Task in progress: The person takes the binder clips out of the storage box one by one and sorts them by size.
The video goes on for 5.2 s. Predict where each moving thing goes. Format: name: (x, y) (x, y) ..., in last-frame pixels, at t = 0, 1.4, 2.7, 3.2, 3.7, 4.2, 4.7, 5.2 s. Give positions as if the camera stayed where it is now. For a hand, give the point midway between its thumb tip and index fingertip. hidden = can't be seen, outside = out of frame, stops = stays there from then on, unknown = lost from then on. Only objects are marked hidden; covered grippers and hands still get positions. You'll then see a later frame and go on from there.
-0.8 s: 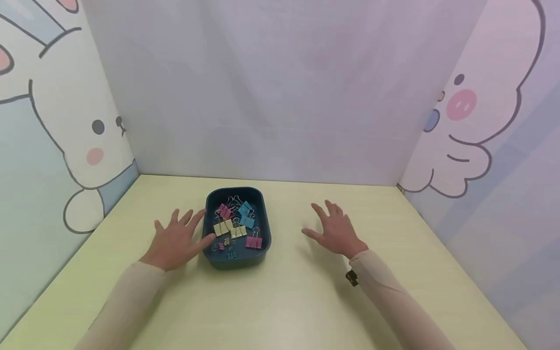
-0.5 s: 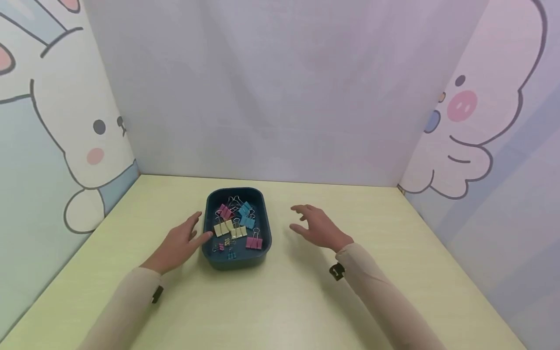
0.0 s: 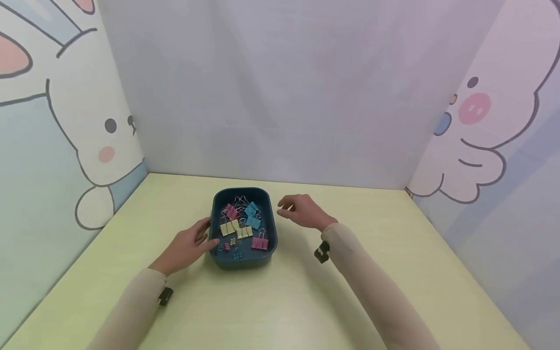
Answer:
large blue binder clip: (251, 209) (251, 209) (257, 212) (258, 207) (264, 198) (287, 203) (289, 219) (289, 221)
right hand: (277, 212) (243, 198) (253, 201) (254, 193) (263, 182) (288, 189) (291, 207) (291, 210)

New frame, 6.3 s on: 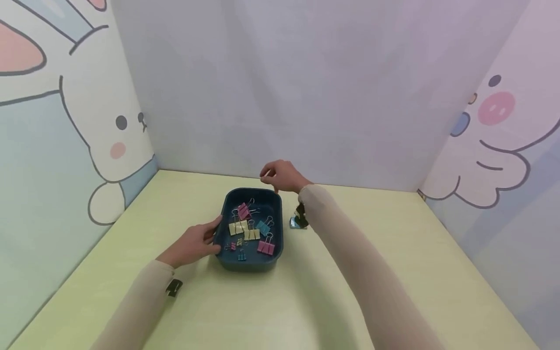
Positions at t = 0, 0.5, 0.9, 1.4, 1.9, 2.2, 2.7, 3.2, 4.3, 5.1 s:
large pink binder clip: (243, 210) (243, 210) (243, 212) (249, 205) (271, 195) (293, 189) (322, 205) (323, 219) stops
right hand: (260, 179) (249, 197) (250, 201) (255, 192) (276, 180) (297, 174) (323, 191) (323, 205) (323, 210) (315, 197)

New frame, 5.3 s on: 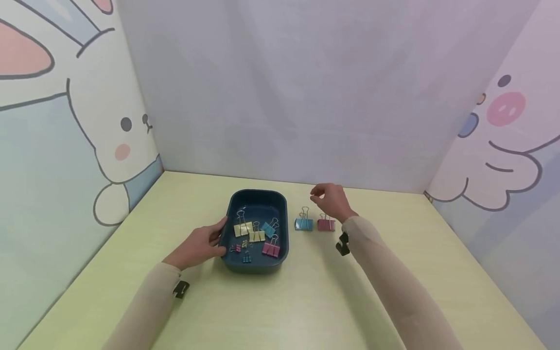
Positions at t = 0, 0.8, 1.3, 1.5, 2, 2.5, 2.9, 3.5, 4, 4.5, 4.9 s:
large yellow binder clip: (243, 228) (243, 228) (243, 228) (244, 229) (245, 222) (248, 211) (266, 206) (296, 215) (331, 221) (350, 224) (350, 227)
right hand: (312, 197) (251, 201) (237, 209) (238, 214) (241, 207) (242, 195) (260, 189) (289, 199) (328, 207) (349, 210) (349, 214)

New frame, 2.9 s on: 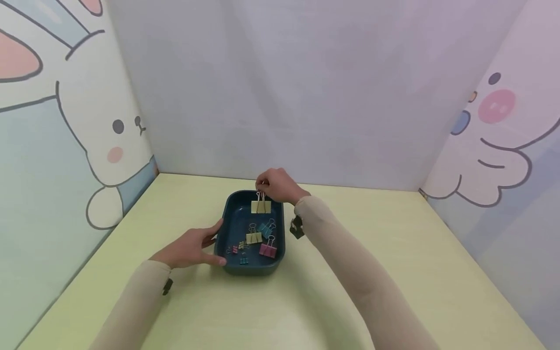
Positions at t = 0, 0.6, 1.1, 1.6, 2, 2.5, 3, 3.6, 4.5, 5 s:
large yellow binder clip: (261, 206) (290, 215) (326, 220) (345, 223) stops
right hand: (255, 190) (284, 199) (323, 206) (344, 209) (345, 213) (346, 209) (344, 198) (291, 209) (267, 242) (268, 236)

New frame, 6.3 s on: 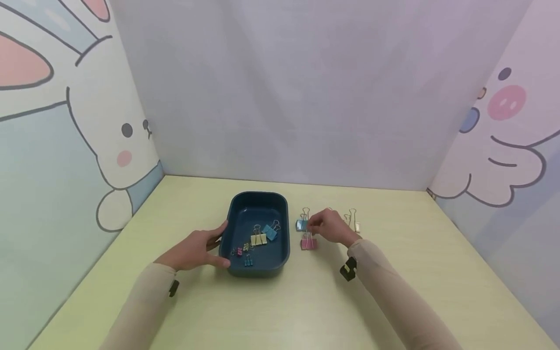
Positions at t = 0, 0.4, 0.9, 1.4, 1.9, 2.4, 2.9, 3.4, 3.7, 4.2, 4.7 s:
medium blue binder clip: (270, 232) (270, 232) (270, 232) (270, 232) (271, 230) (272, 230) (269, 218) (288, 206) (308, 217) (329, 235) (332, 243)
right hand: (309, 232) (310, 230) (296, 218) (275, 215) (278, 220) (277, 220) (273, 208) (291, 195) (308, 205) (327, 225) (330, 234)

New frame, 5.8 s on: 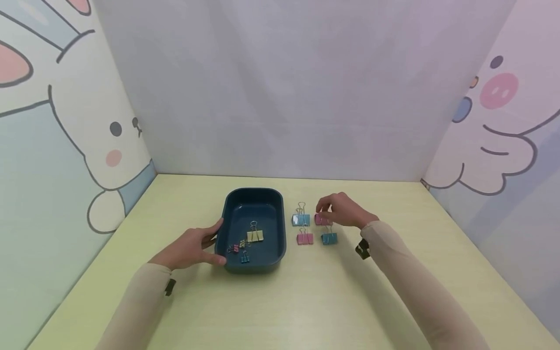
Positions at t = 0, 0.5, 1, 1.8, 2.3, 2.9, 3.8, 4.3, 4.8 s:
medium yellow binder clip: (255, 235) (255, 235) (255, 235) (256, 237) (253, 228) (280, 217) (334, 222) (349, 233) (352, 236)
right hand: (319, 217) (288, 208) (249, 213) (252, 228) (249, 218) (276, 206) (331, 212) (349, 222) (351, 226)

